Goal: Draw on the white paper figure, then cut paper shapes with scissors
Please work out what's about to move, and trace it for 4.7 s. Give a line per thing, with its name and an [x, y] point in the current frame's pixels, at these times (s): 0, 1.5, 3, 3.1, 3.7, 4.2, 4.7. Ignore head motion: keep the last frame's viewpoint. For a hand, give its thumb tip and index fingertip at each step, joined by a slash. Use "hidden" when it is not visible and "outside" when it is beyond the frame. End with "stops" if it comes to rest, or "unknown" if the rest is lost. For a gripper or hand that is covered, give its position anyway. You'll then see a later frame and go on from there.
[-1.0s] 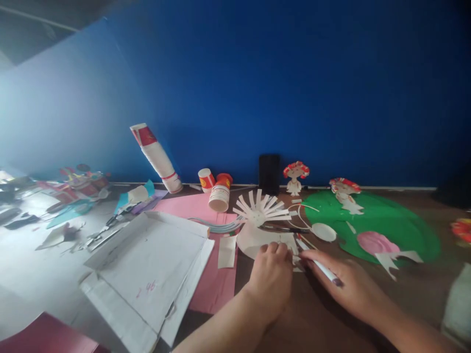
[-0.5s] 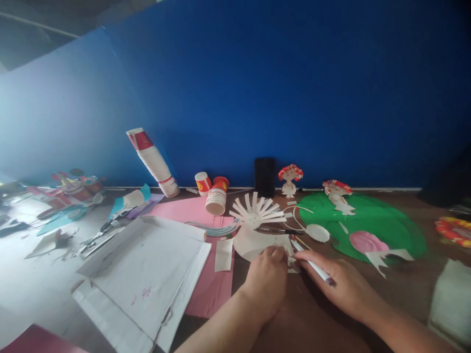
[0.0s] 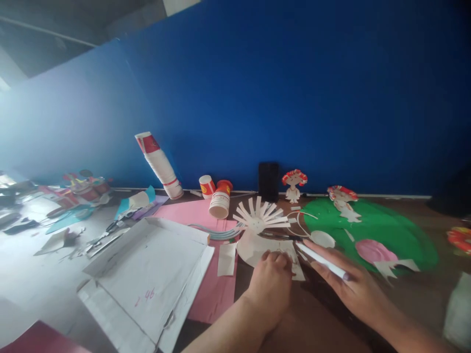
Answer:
white marker with brown end: [322, 261] [308, 244] stops
right hand: [314, 261]/[302, 245] [298, 242]/[294, 242] [298, 243]/[295, 245] stops

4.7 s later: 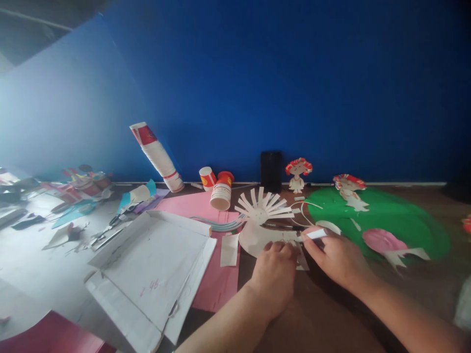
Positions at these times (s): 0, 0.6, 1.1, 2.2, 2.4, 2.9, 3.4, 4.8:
white marker with brown end: [316, 234] [317, 239] [319, 244] [320, 248] [321, 248] [321, 247] [321, 248] [323, 222]
right hand: [305, 235]/[303, 236] [309, 238]/[306, 241] [310, 242]/[310, 250] [311, 246]/[307, 252] [311, 247]/[307, 251] [312, 246]/[310, 252] [311, 246]/[307, 248] [331, 214]/[317, 218]

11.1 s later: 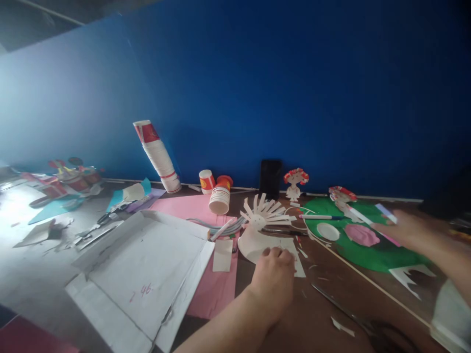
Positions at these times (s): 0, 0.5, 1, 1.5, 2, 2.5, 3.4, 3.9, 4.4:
white marker with green end: [390, 216] [357, 223] [330, 242] [313, 243] [310, 245] [331, 279] [321, 241] [371, 209] [349, 218]
lavender marker cap: [383, 209] [345, 202] [321, 216] [322, 222] [319, 224] [295, 241] [295, 252] [285, 243] [273, 230]
white paper with drawn figure: [266, 244] [265, 245] [266, 244] [266, 243] [265, 242] [290, 259] [264, 241] [285, 255] [285, 255]
left hand: [289, 279]/[290, 270] [291, 277]/[290, 267] [290, 274]/[293, 267] [290, 272]/[294, 258] [290, 271]/[292, 264] [280, 244]/[290, 223] [296, 257]/[289, 258] [285, 245]/[282, 249] [273, 233]/[274, 228]
right hand: [372, 220]/[381, 222] [331, 216]/[332, 216] [307, 226]/[308, 228] [307, 219]/[304, 233] [303, 229]/[298, 235] [297, 250]/[302, 258] [302, 237]/[306, 259] [359, 203]/[349, 212] [333, 214]/[324, 221]

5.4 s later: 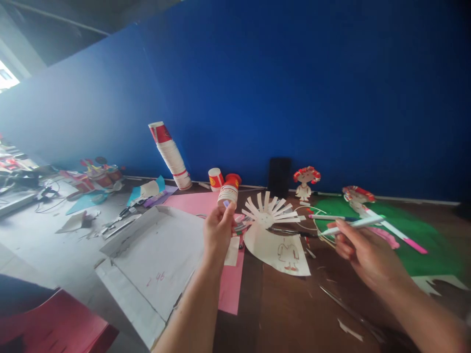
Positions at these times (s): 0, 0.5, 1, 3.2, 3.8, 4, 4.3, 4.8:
white marker with green end: [353, 225] [376, 223] [378, 224] [356, 229] [351, 234] [345, 233] [336, 250] [322, 267]
lavender marker cap: [227, 204] hidden hidden [309, 232] stops
left hand: [234, 201]/[230, 217] [299, 234]/[298, 236] [301, 231]/[302, 229] unknown
right hand: [331, 219]/[329, 227] [353, 208]/[351, 225] [353, 209]/[354, 228] [337, 219]/[331, 231] [331, 226]/[336, 249] [327, 226]/[325, 242] [316, 241]/[308, 237] [308, 259]/[296, 255]

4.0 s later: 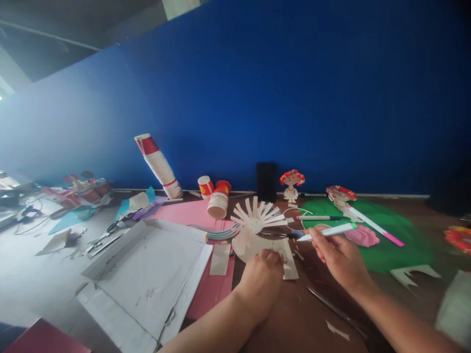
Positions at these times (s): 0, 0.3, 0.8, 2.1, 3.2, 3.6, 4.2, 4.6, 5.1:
white marker with green end: [327, 232] [320, 250] [309, 268] [317, 262] [316, 261] [325, 250] [316, 252] [314, 250] [312, 249]
left hand: [277, 273]/[280, 269] [280, 279]/[281, 275] [275, 278]/[282, 275] [280, 282]/[281, 277] [285, 280]/[285, 277] [283, 281]/[285, 279] [288, 279]/[288, 267] stops
right hand: [309, 227]/[311, 243] [301, 243]/[294, 239] [295, 261]/[285, 257] [298, 253]/[291, 251] [298, 253]/[293, 252] [304, 241]/[298, 236] [297, 245]/[294, 244] [295, 246]/[292, 246] [293, 246]/[291, 245]

